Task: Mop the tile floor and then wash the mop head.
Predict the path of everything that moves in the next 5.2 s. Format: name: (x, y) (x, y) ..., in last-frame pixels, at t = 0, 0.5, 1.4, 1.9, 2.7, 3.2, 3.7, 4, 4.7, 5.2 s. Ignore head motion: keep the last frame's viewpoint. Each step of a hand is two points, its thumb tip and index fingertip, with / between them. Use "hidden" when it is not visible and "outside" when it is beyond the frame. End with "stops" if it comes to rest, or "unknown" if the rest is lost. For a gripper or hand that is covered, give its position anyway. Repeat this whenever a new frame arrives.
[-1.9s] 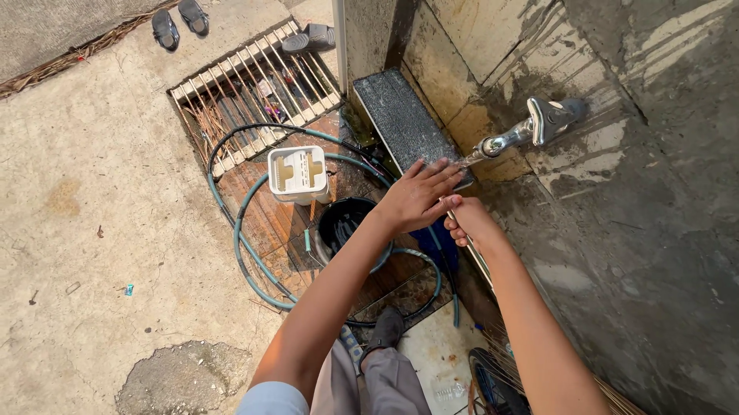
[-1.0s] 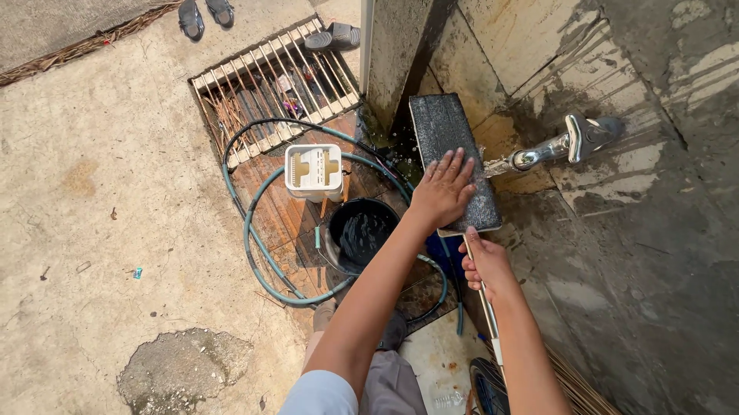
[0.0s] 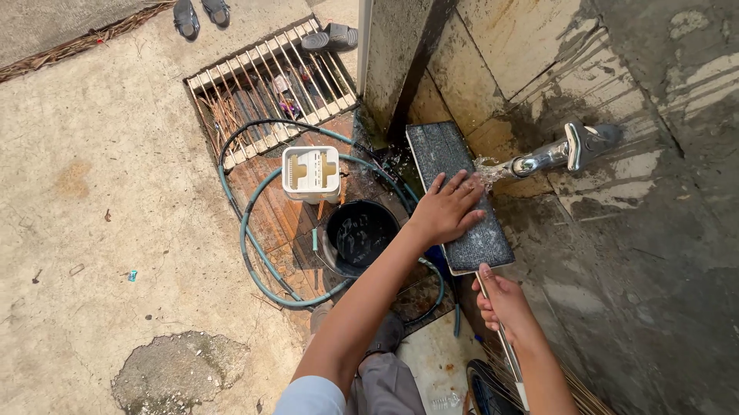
flat mop with metal handle: (460, 196) (435, 138) (425, 183) (424, 216) (396, 212) (406, 212) (408, 224) (404, 208) (414, 198) (413, 248)
left hand: (479, 212)/(478, 182) (458, 186)/(457, 173) (581, 171)/(593, 158) (595, 160)/(585, 127) (419, 244)/(398, 257) (409, 212)/(396, 226) (397, 181)/(366, 195) (433, 236)/(390, 238) (455, 240)/(394, 233) (398, 175)/(371, 204)
right hand: (483, 266)/(477, 291) (465, 190)/(460, 216) (449, 225)/(469, 221) (438, 257)/(459, 260) (416, 264)/(418, 292) (421, 271)/(431, 302) (431, 291)/(438, 323) (419, 263)/(429, 293) (431, 260)/(441, 292) (432, 322)/(445, 347)

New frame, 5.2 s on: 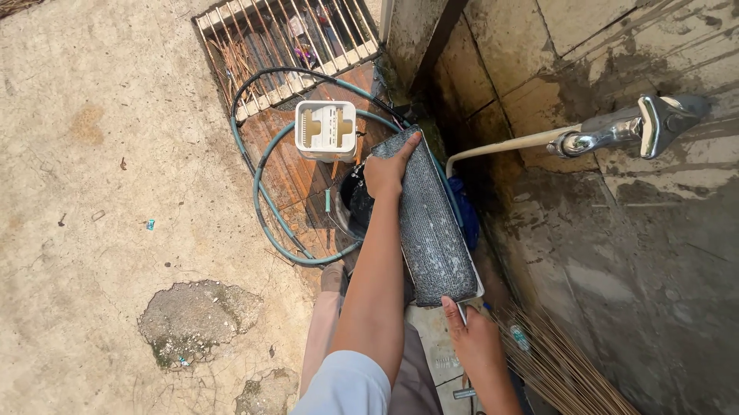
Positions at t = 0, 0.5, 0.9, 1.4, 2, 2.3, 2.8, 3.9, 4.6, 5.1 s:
flat mop with metal handle: (430, 219) (446, 226) (439, 242) (484, 342) outside outside outside outside outside outside
left hand: (419, 138)/(388, 168) (405, 148)/(392, 172) (390, 144)/(386, 177) (500, 214)/(460, 228) outside outside outside outside outside outside
right hand: (444, 298)/(455, 323) (475, 301)/(479, 336) (458, 326)/(457, 361) outside outside outside outside outside outside outside

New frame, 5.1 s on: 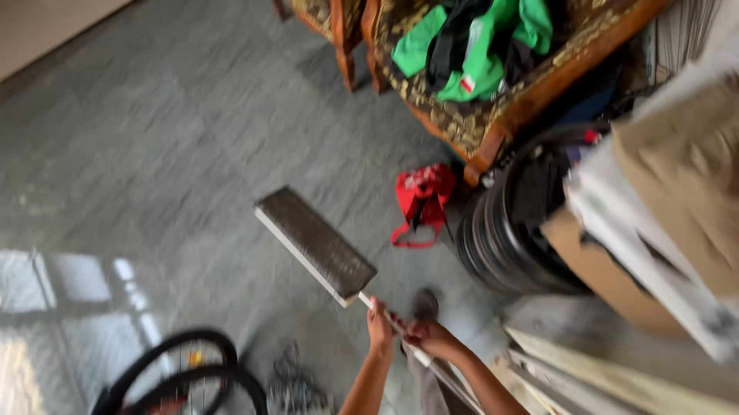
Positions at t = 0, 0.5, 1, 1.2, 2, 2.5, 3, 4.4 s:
flat mop with metal handle: (315, 246) (320, 164) (347, 164) (350, 166) (341, 170) (344, 162) (343, 162) outside
red tote bag with white lettering: (424, 197) (424, 197) (424, 197) (424, 197) (424, 197) (426, 185) (426, 168) hidden
left hand: (371, 292)/(384, 300) (350, 204)/(359, 212) (361, 199)/(367, 208) (362, 200)/(369, 210) (357, 203)/(364, 211) (359, 199)/(365, 207) (361, 197)/(368, 206) outside
right hand: (414, 306)/(415, 306) (441, 196)/(444, 203) (452, 173)/(461, 168) (449, 176)/(457, 177) (389, 214)/(390, 217) (399, 216)/(398, 224) (409, 228)/(415, 227) unknown

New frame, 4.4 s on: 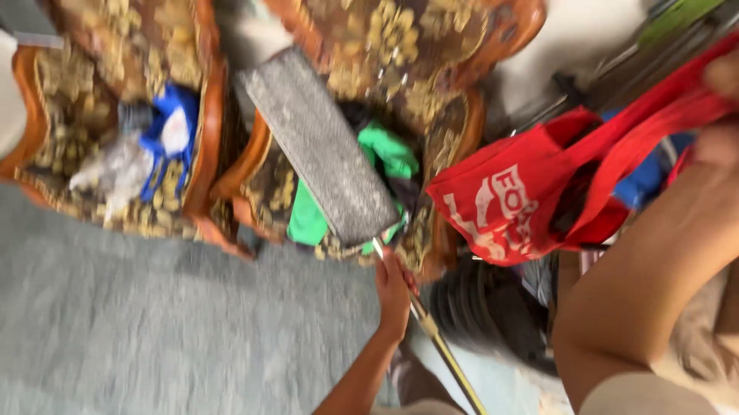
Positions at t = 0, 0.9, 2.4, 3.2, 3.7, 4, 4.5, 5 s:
flat mop with metal handle: (321, 148) (387, 122) (171, 354) outside outside outside outside (269, 381)
red tote bag with white lettering: hidden (483, 192) (474, 219) stops
left hand: (388, 252)/(400, 264) (424, 196)/(434, 208) (307, 375)/(314, 377) outside outside outside outside (395, 414)/(396, 403)

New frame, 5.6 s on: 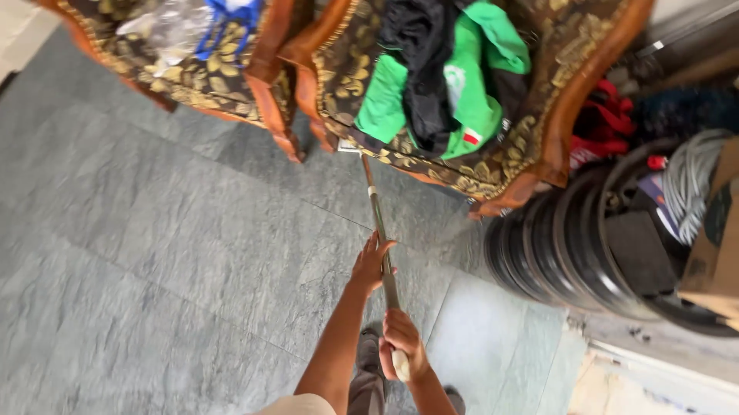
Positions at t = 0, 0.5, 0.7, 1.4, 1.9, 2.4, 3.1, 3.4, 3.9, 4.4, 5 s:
flat mop with metal handle: (356, 146) (397, 226) (365, 283) (134, 228) (105, 105) (139, 144) (232, 207) (254, 225) outside outside outside
left hand: (394, 273)/(399, 245) (456, 367)/(456, 352) (441, 409)/(439, 409) (268, 317)/(261, 314) (228, 231)/(209, 194) (264, 245)/(258, 245) (377, 277)/(378, 263) (389, 276)/(386, 259) (159, 333)/(155, 339) outside outside
right hand: (389, 343)/(392, 347) outside outside outside (184, 247)/(184, 247) (204, 373)/(211, 373) (354, 377)/(356, 367) (294, 410)/(305, 405) outside outside outside

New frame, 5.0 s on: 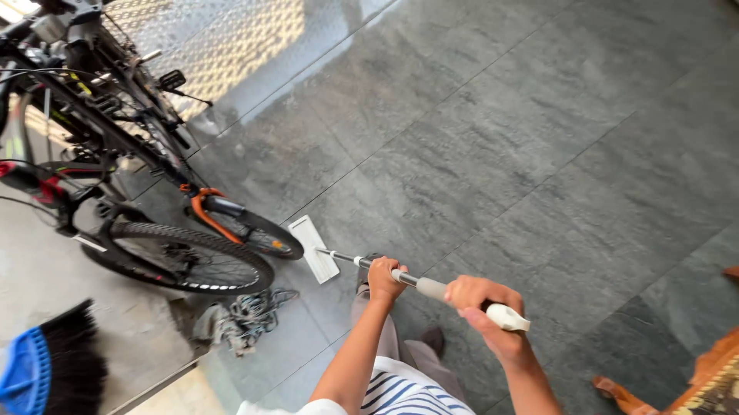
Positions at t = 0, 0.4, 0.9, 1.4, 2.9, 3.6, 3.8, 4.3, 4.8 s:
flat mop with metal handle: (314, 249) (359, 156) (320, 114) (424, 149) (413, 27) outside outside (598, 87) outside
left hand: (405, 267)/(398, 273) (451, 227)/(443, 227) (382, 191)/(377, 187) (470, 250)/(461, 247) (414, 129)/(407, 119) (657, 331)/(656, 322) (684, 397)/(682, 391) (588, 230)/(591, 225) (457, 85)/(451, 67)
right hand: (471, 316)/(478, 319) (490, 284)/(496, 290) (360, 226)/(375, 207) (525, 327)/(521, 329) (454, 108)/(452, 124) outside outside (718, 304)/(704, 301) (487, 60)/(496, 61)

